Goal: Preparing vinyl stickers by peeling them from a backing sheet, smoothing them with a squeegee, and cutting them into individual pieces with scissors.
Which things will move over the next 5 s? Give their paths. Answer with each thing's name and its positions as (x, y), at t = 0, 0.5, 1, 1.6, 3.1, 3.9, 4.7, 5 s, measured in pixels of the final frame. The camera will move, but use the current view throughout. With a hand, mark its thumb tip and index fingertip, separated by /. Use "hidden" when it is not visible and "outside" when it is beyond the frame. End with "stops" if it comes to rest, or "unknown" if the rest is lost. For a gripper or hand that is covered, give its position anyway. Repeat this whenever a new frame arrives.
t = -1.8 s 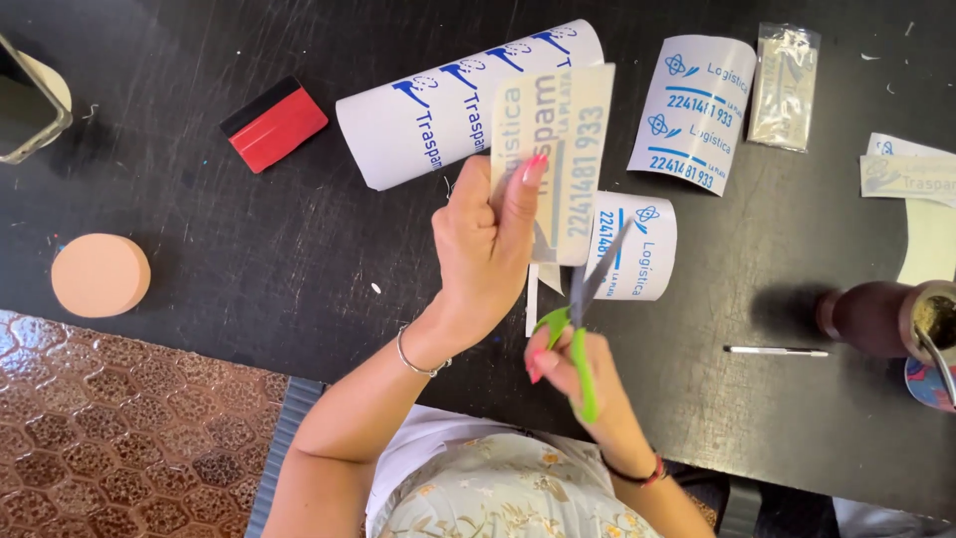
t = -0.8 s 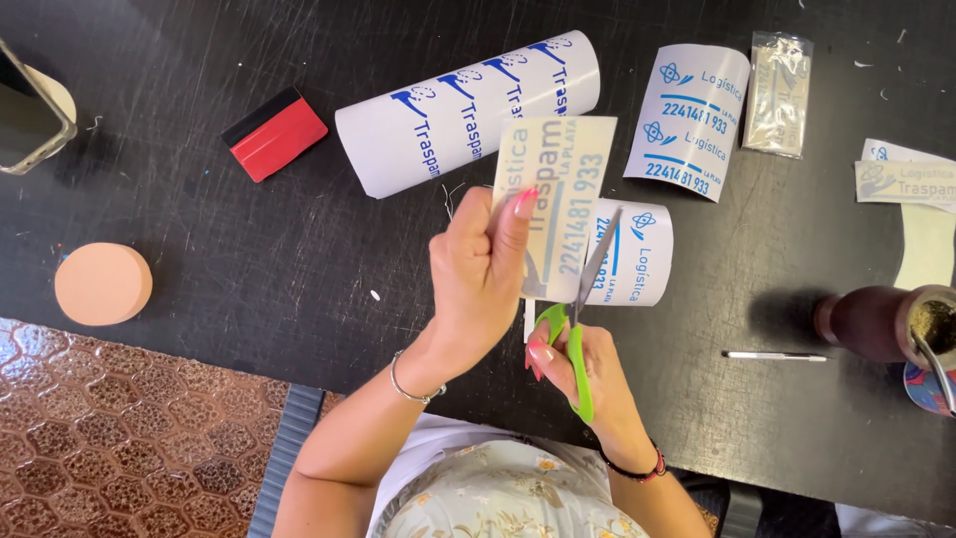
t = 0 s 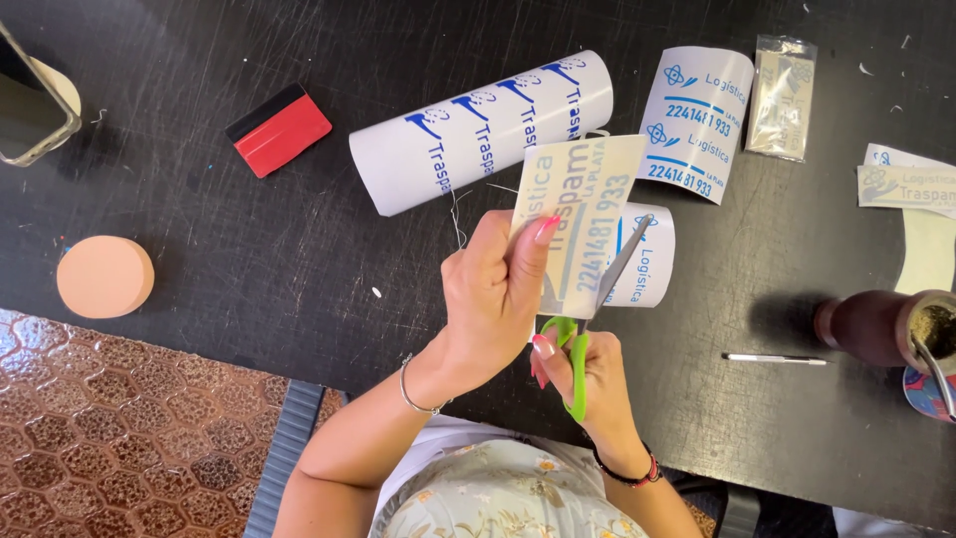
green-handled scissors: (583, 323) (580, 327) (580, 337) (585, 337) (628, 294) (606, 287) (634, 260) (629, 272)
Logística Traspam sticker with transfer tape: (575, 224) (581, 228) (586, 235) (588, 236) (606, 263) (573, 261) (506, 308) (496, 318)
left hand: (543, 230)/(537, 252) (547, 233)/(541, 252) (545, 240)/(526, 264) (551, 243)/(529, 269) (572, 264)/(553, 289) (533, 255)/(536, 272) (493, 294)/(499, 311) (524, 255)/(527, 284)
right hand: (535, 336)/(537, 383) (536, 332)/(543, 388) (535, 335)/(557, 395) (541, 335)/(557, 392) (553, 325)/(558, 369) (547, 314)/(557, 369) (550, 283)/(550, 296) (546, 290)/(540, 303)

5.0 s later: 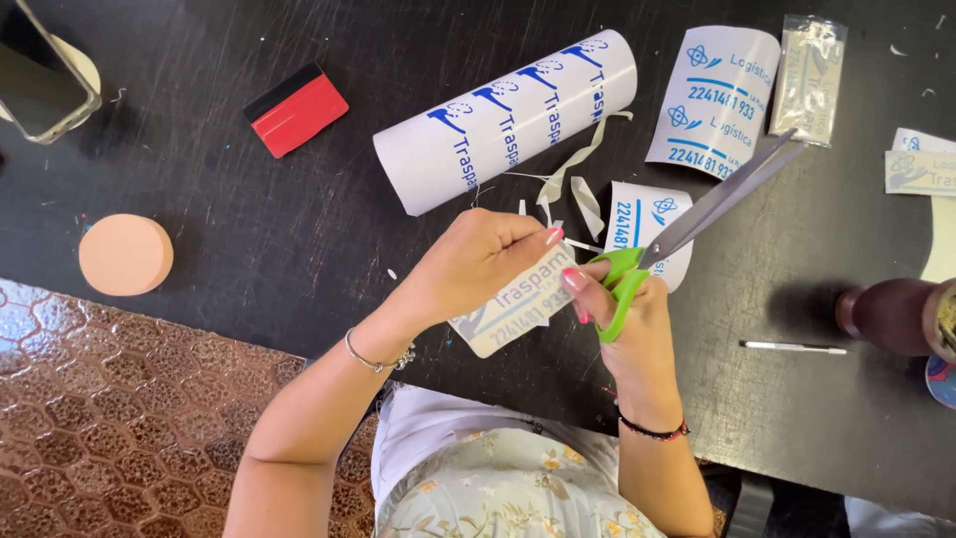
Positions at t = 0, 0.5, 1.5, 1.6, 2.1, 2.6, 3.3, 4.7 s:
green-handled scissors: (651, 254) (643, 254) (651, 270) (653, 271) (698, 275) (707, 273) (715, 293) (523, 333)
Logística Traspam sticker with transfer tape: (515, 299) (506, 304) (507, 266) (509, 267) (564, 242) (570, 244) (577, 265) (422, 186)
left hand: (545, 236)/(546, 265) (550, 247)/(551, 278) (586, 228)/(539, 253) (586, 230)/(546, 257) (531, 234)/(538, 214) (519, 263)/(537, 265) (519, 290)/(546, 290) (367, 206)/(401, 202)
right hand: (567, 271)/(559, 285) (561, 287)/(559, 291) (568, 300)/(569, 310) (571, 303)/(571, 311) (611, 289)/(607, 306) (620, 280)/(620, 296) (628, 298)/(626, 312) (547, 359)/(569, 369)

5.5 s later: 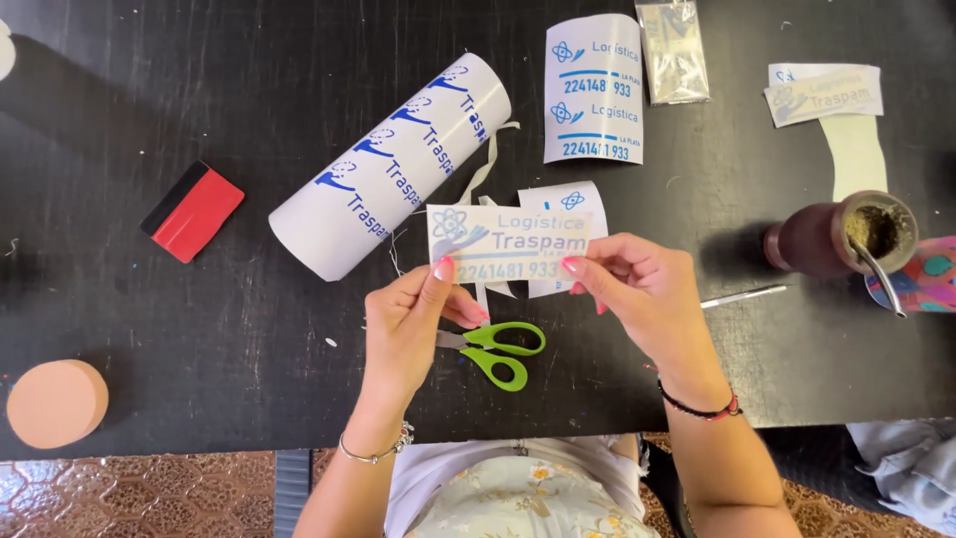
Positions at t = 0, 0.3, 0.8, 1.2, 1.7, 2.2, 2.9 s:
Logística Traspam sticker with transfer tape: (509, 245) (521, 234) (774, 37) (692, 51) stops
small curled sheet with one blue Logística decal: (568, 206) (568, 206) (568, 206) (568, 206) (568, 206) (624, 244) (600, 251)
bunch of white trimmed paper strips: (481, 194) (481, 194) (481, 194) (481, 194) (481, 194) (505, 266) (445, 299)
left hand: (445, 261)/(473, 301) (459, 254)/(486, 293) (331, 259)/(376, 276) (349, 272)/(374, 274) (375, 268)/(368, 268) (515, 247)/(504, 243) (491, 291)/(443, 215)
right hand: (571, 268)/(576, 265) (580, 249)/(582, 252) (738, 91)/(740, 89) (672, 156)/(672, 161) (605, 239)/(619, 206) (669, 233)/(666, 199) (641, 234)/(638, 224)

